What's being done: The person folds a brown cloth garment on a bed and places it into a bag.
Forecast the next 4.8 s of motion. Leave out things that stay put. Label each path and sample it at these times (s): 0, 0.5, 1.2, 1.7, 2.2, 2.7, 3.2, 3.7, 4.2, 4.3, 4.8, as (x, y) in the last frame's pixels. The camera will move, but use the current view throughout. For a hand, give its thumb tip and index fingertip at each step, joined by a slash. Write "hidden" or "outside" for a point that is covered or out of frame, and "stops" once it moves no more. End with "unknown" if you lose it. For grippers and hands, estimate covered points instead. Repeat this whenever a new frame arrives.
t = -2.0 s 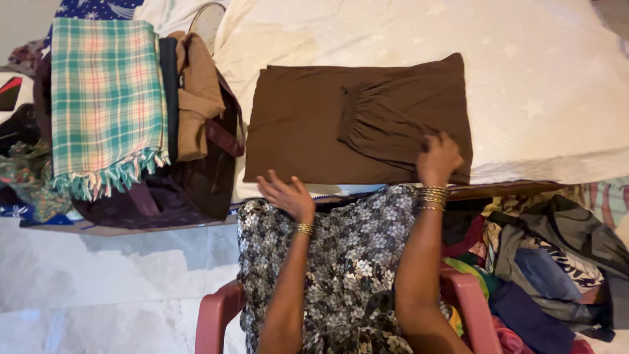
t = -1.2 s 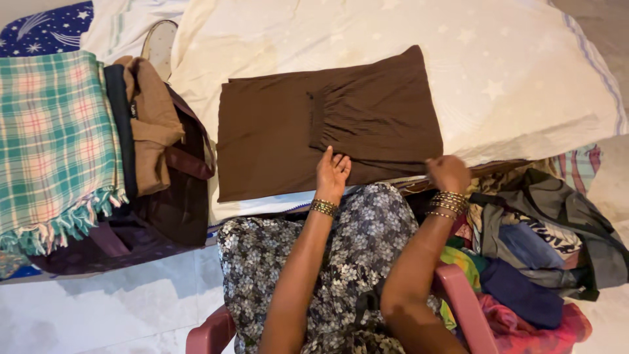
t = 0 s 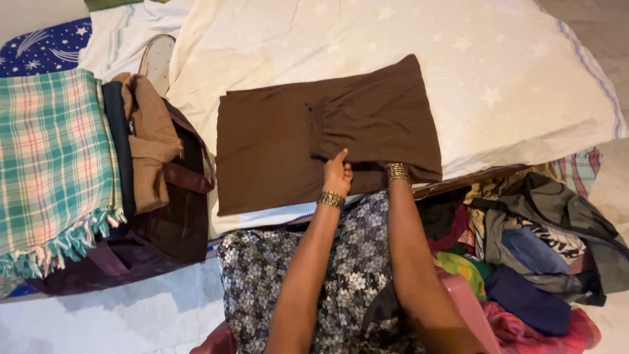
left hand: (346, 149)/(342, 158) (358, 164)/(356, 169) (365, 156)/(362, 162) (368, 156)/(362, 166) (367, 154)/(357, 166) (369, 159)/(359, 170) (365, 163)/(357, 169) stops
right hand: (374, 140)/(381, 130) (397, 117)/(407, 107) (415, 106)/(426, 97) (422, 113)/(436, 104) (441, 128)/(457, 119) (421, 149)/(434, 137) (413, 184)/(425, 187) (435, 174)/(438, 162) (441, 172)/(446, 168) (439, 176)/(445, 176) (436, 167)/(445, 161)

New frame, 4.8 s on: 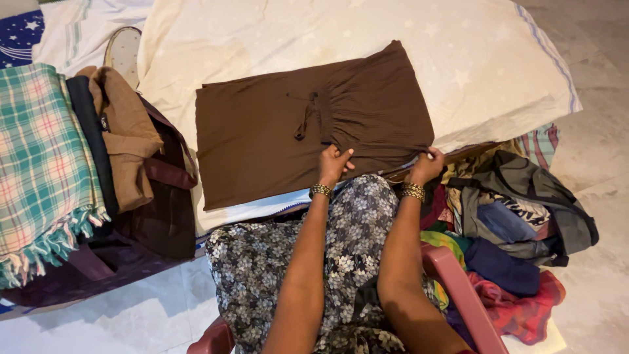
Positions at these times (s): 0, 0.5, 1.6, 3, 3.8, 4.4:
brown cloth garment: (314, 126) (316, 126) (315, 126) (320, 128) (350, 120) (381, 109)
left hand: (352, 150)/(344, 156) (353, 149)/(347, 153) (348, 155)/(344, 155) (230, 191)/(202, 196) (292, 104)/(282, 99) (408, 146)/(405, 127)
right hand: (423, 149)/(432, 143) (434, 157)/(436, 149) (414, 129)/(431, 120) (328, 147)/(322, 119) (337, 140)/(331, 114) (432, 140)/(443, 125)

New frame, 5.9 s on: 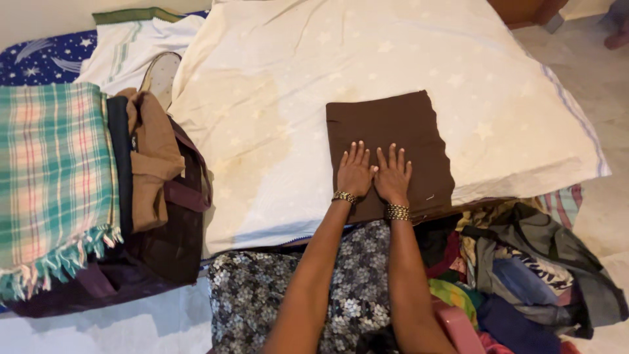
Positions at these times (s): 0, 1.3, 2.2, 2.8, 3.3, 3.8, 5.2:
brown cloth garment: (389, 155) (389, 155) (384, 162) (386, 162) (407, 219) (376, 95) (306, 148)
left hand: (375, 166)/(366, 148) (367, 175)/(348, 148) (359, 209)/(355, 203) (390, 206)/(384, 201) (348, 183)/(355, 182) (276, 80)/(274, 80) (250, 197)/(250, 192)
right hand: (374, 167)/(380, 147) (379, 159)/(393, 144) (428, 182)/(457, 173) (385, 212)/(388, 183) (453, 229)/(441, 219) (450, 76)/(433, 81) (373, 174)/(384, 158)

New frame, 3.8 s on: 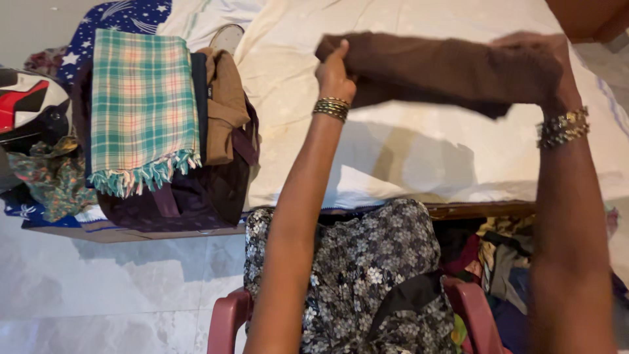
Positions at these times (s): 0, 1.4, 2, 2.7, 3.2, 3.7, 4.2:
brown cloth garment: (437, 71) (351, 122) stops
left hand: (344, 48)/(340, 49) (293, 159)/(293, 156) (350, 148)/(335, 129) (345, 154)/(337, 130) (349, 157)/(328, 131) (370, 134)/(362, 111) (367, 137)/(358, 117)
right hand: (517, 53)/(498, 60) (412, 155)/(425, 142) (339, 147)/(345, 128) (352, 150)/(374, 132) (362, 140)/(393, 122) (369, 141)/(394, 125) (401, 115)/(426, 111)

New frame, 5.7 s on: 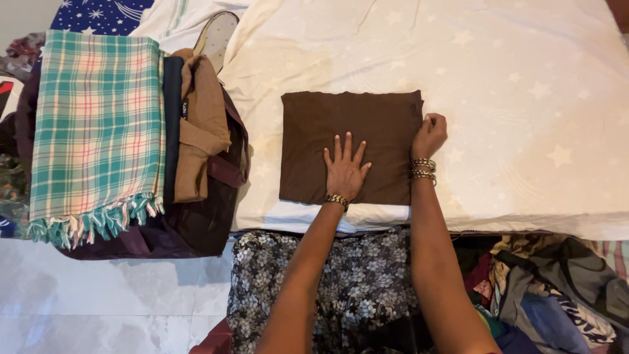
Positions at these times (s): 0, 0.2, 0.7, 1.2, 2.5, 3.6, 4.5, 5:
right hand: (429, 117)/(429, 116) (432, 119)/(432, 120) (498, 168)/(499, 166) (533, 226)/(543, 231) (356, 120)/(356, 103) (375, 145)/(377, 126) (389, 106)/(401, 90) (347, 158)/(352, 138)

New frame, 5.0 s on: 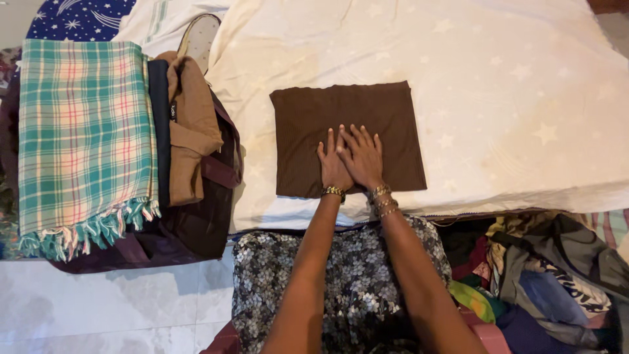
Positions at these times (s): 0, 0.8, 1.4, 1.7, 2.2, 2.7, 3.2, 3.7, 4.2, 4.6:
left hand: (358, 158)/(352, 133) (363, 157)/(349, 132) (356, 157)/(353, 134) (354, 156)/(351, 136) (357, 160)/(354, 134) (364, 154)/(354, 132) (317, 134)/(311, 111) (314, 115)/(308, 93) (303, 101)/(294, 85) (376, 134)/(380, 112)
right hand: (340, 150)/(343, 130) (349, 132)/(348, 122) (357, 134)/(356, 130) (350, 143)/(353, 132) (354, 159)/(361, 140) (371, 146)/(376, 130) (371, 146)/(378, 127) (380, 125)/(390, 106) stops

